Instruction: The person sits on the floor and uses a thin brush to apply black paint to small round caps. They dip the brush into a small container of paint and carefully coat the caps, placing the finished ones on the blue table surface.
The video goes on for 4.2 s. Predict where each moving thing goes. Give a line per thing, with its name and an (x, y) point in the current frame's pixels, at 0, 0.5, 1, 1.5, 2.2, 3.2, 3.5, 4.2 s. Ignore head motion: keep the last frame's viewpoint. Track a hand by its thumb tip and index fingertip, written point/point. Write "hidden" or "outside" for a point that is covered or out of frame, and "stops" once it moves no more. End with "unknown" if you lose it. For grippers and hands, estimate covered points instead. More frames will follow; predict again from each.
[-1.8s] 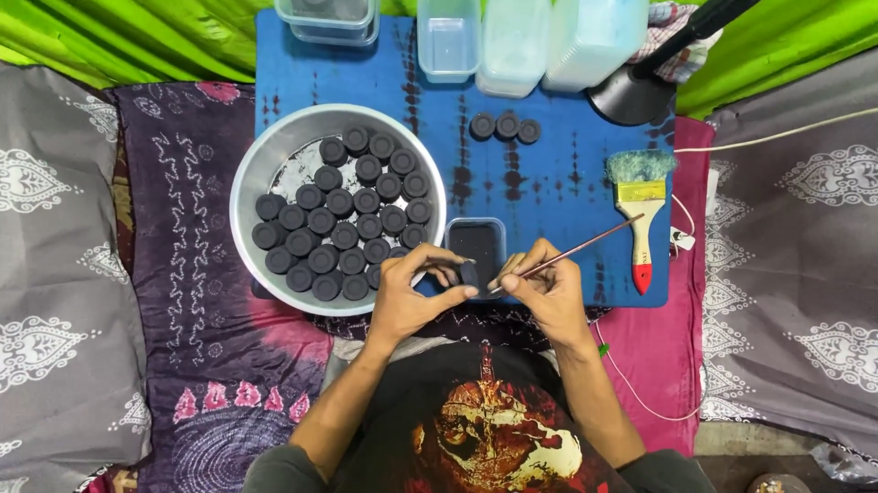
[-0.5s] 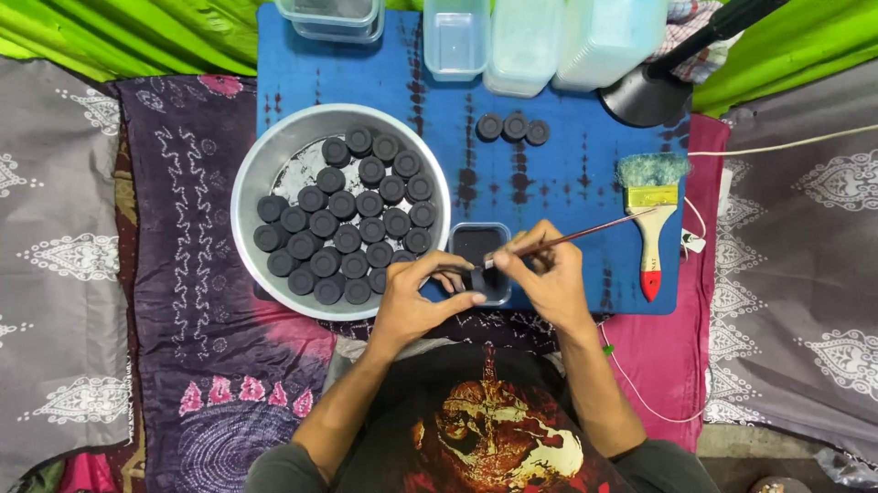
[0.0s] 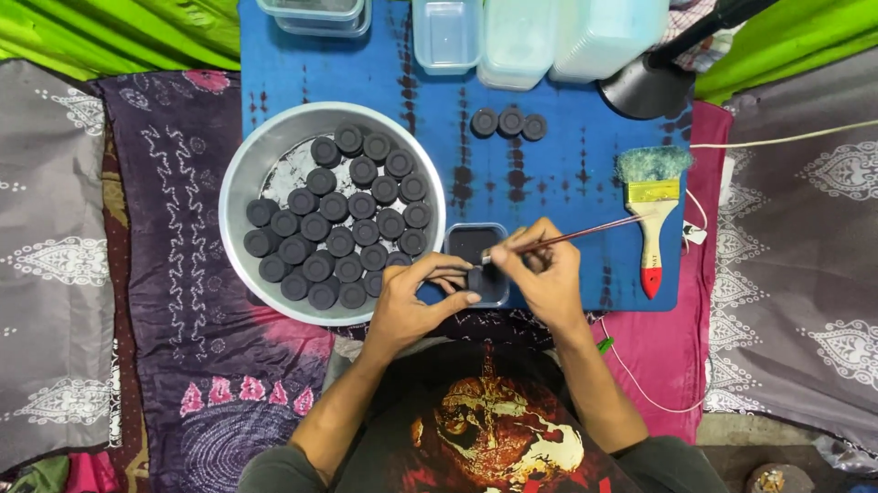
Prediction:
thin red-handled paintbrush: (564, 238) (568, 247) (571, 257) (566, 264) (568, 259) (572, 257) (569, 260) (564, 264)
right hand: (494, 251)/(513, 253) (487, 268)/(509, 265) (492, 268)/(513, 268) (488, 282)/(508, 280) (493, 275)/(510, 272) (491, 268)/(512, 268) (491, 278)/(512, 275) (488, 286)/(507, 284)

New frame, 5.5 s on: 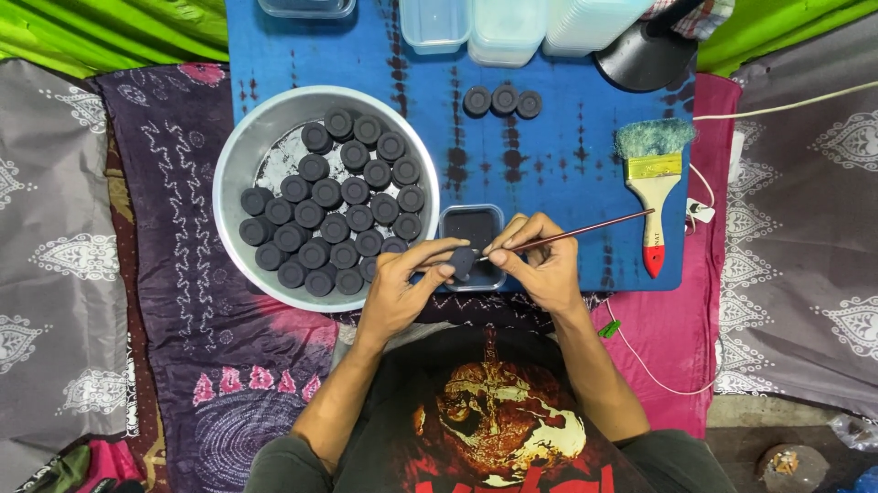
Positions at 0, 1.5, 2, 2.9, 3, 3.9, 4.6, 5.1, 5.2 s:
thin red-handled paintbrush: (562, 236) (566, 234) (564, 256) (565, 248) (563, 240) (567, 225) (570, 236) (565, 229) (572, 241)
left hand: (454, 264)/(465, 244) (459, 269)/(468, 246) (469, 279)/(460, 248) (465, 274)/(459, 247) (465, 274)/(459, 247) (474, 281)/(464, 251) stops
right hand: (487, 252)/(506, 250) (487, 249)/(508, 247) (479, 273)/(501, 267) (487, 263)/(510, 259) (484, 255)/(505, 253) (490, 234)/(511, 236) (483, 246)/(507, 247) stops

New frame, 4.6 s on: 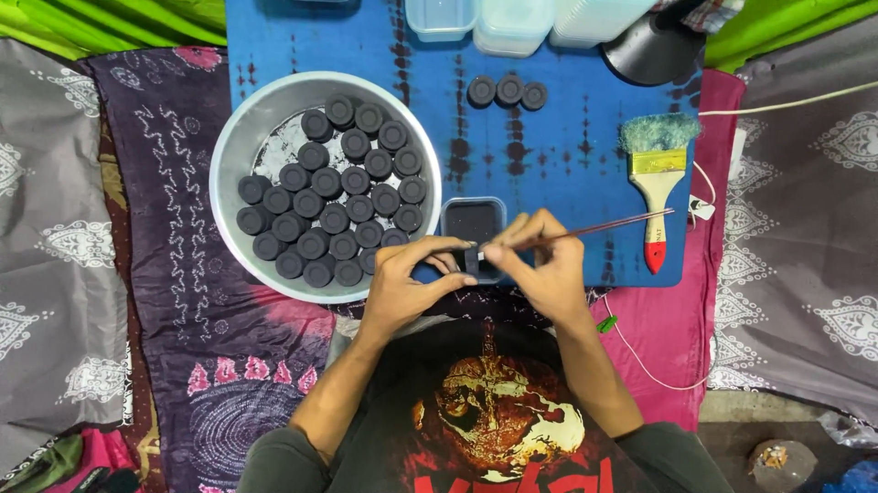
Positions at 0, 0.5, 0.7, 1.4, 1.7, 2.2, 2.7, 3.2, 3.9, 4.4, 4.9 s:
thin red-handled paintbrush: (573, 233) (569, 225) (576, 238) (584, 246) (563, 270) (566, 256) (599, 240) (601, 253) stops
left hand: (476, 279)/(469, 248) (475, 279)/(467, 248) (475, 281)/(467, 247) (470, 274)/(458, 235) (472, 274)/(462, 259) (475, 265)/(470, 252) stops
right hand: (486, 242)/(509, 244) (490, 238)/(514, 240) (491, 243)/(515, 247) (494, 250)/(515, 247) (479, 276)/(475, 244) (487, 275)/(490, 256) (502, 241)/(521, 247) (499, 244)/(518, 253) (501, 255)/(520, 263) (503, 251)/(521, 261) (498, 246)/(514, 257)

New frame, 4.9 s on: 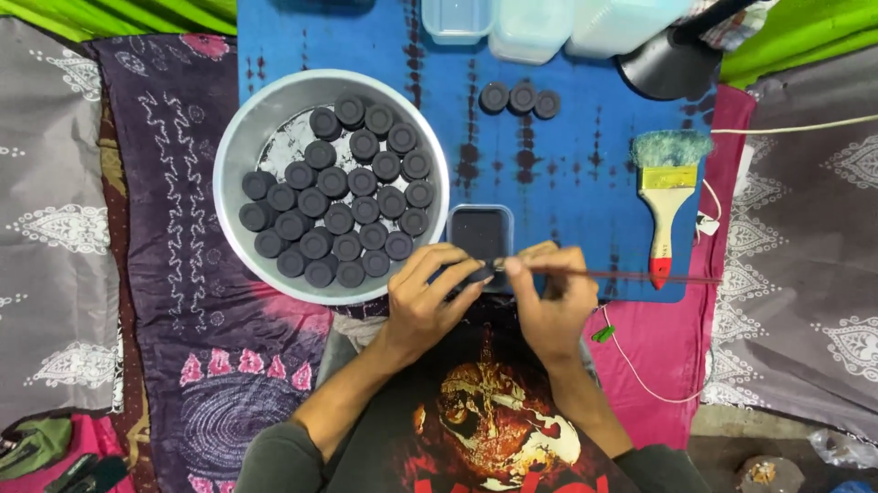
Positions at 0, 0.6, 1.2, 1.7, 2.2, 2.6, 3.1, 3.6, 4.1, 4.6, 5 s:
thin red-handled paintbrush: (608, 274) (604, 279) (601, 256) (599, 256) (602, 262) (608, 292) (607, 292) (606, 282) (606, 280) (602, 282) (605, 268)

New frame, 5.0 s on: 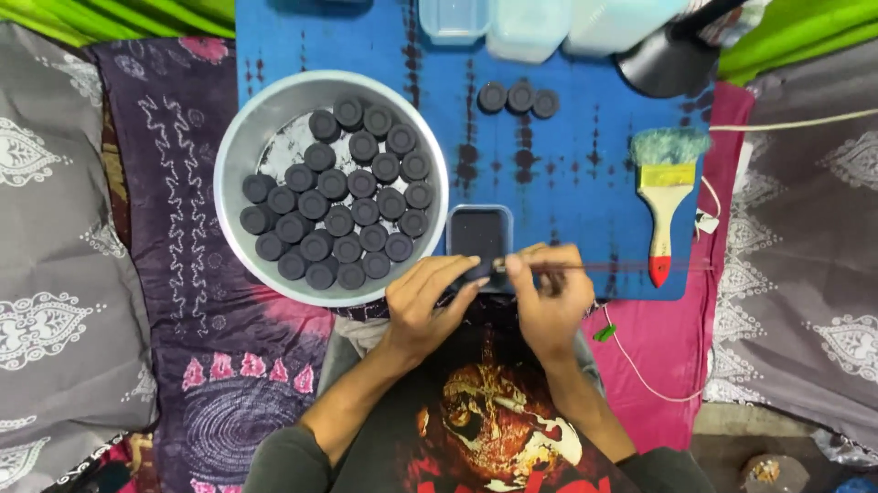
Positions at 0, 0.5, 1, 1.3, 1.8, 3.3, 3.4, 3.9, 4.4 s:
thin red-handled paintbrush: (604, 267) (602, 274) (605, 284) (607, 272) (608, 286) (607, 290) (607, 265) (606, 284) (599, 293)
right hand: (508, 255)/(521, 267) (501, 256)/(519, 268) (500, 259)/(519, 272) (512, 251)/(526, 262) (503, 263)/(520, 275) (495, 263)/(518, 275) (514, 247)/(527, 257) (505, 263)/(522, 273) (486, 271)/(510, 282)

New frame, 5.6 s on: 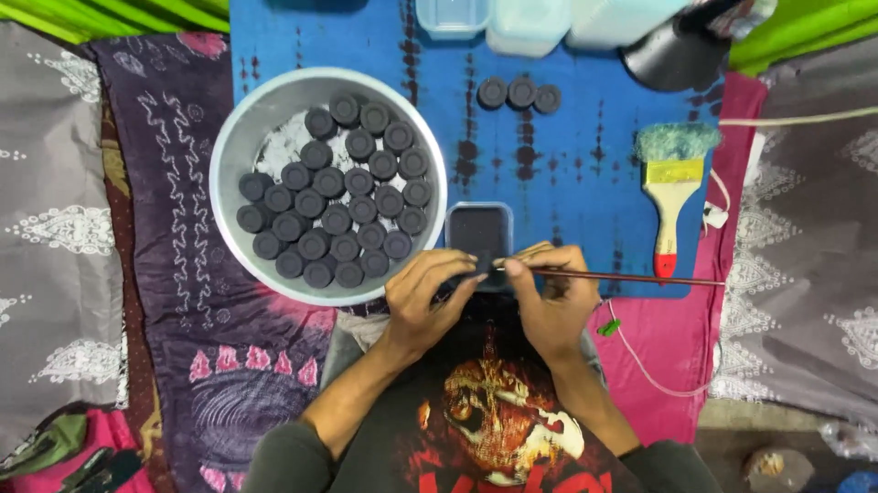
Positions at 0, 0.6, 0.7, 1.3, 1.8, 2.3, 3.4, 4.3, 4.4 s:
thin red-handled paintbrush: (608, 277) (601, 261) (610, 240) (599, 233) (598, 247) (593, 233) (587, 231) (572, 297) (570, 268)
small round black cap: (477, 267) (478, 264) (477, 264) (471, 268) (461, 274) (469, 273) (459, 262) (467, 260) (467, 259)
left hand: (478, 267)/(474, 261) (476, 267)/(474, 256) (476, 265)/(474, 257) (466, 270)/(471, 259) (464, 276)/(460, 267) (470, 278)/(466, 267) (466, 265)/(456, 256) (467, 263)/(463, 260) (466, 262)/(463, 260)
right hand: (504, 257)/(522, 269) (500, 244)/(520, 252) (525, 223)/(538, 230) (495, 249)/(512, 243) (495, 248)/(506, 248) (503, 241)/(515, 239) (502, 225)/(514, 226) (479, 263)/(494, 272) (496, 237)/(506, 246)

